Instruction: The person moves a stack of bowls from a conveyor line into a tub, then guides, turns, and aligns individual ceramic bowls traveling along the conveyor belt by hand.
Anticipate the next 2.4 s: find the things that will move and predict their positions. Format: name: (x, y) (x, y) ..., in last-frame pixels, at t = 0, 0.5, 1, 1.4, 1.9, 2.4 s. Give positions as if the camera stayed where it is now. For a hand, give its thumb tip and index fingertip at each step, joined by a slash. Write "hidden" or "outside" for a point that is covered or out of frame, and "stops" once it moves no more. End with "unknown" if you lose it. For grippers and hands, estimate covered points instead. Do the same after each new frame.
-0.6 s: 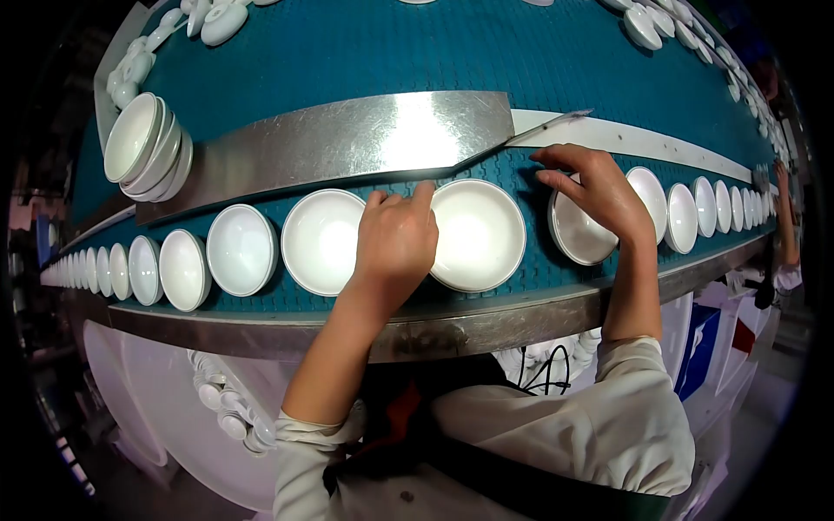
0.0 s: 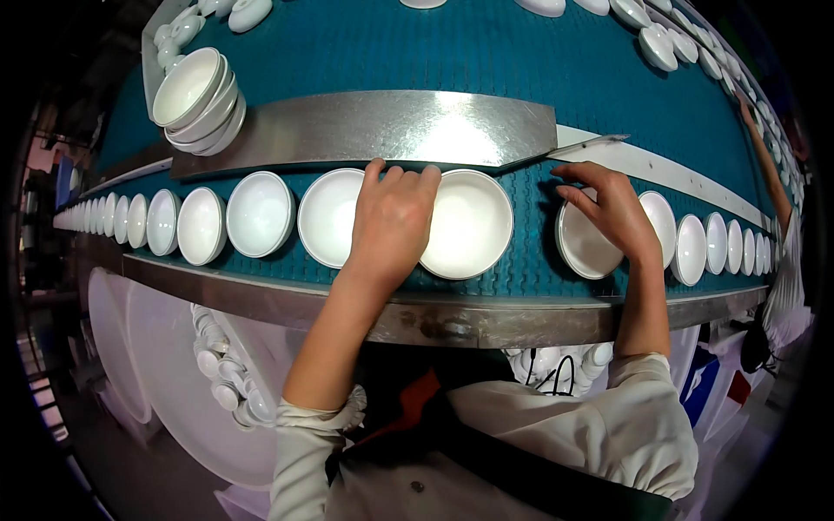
white ceramic bowl: (463, 224) (473, 212) (477, 205) (475, 209) (488, 224) (489, 231)
left hand: (421, 196)/(431, 179) (435, 193)/(436, 175) (436, 179)/(439, 168) (437, 181)/(437, 175) (449, 199)/(446, 201) (414, 194)/(411, 160)
right hand: (560, 192)/(559, 171) (495, 266)/(480, 234) (523, 215)/(511, 204) (526, 193)/(516, 183) (580, 183)/(583, 163) (593, 128)/(585, 100)

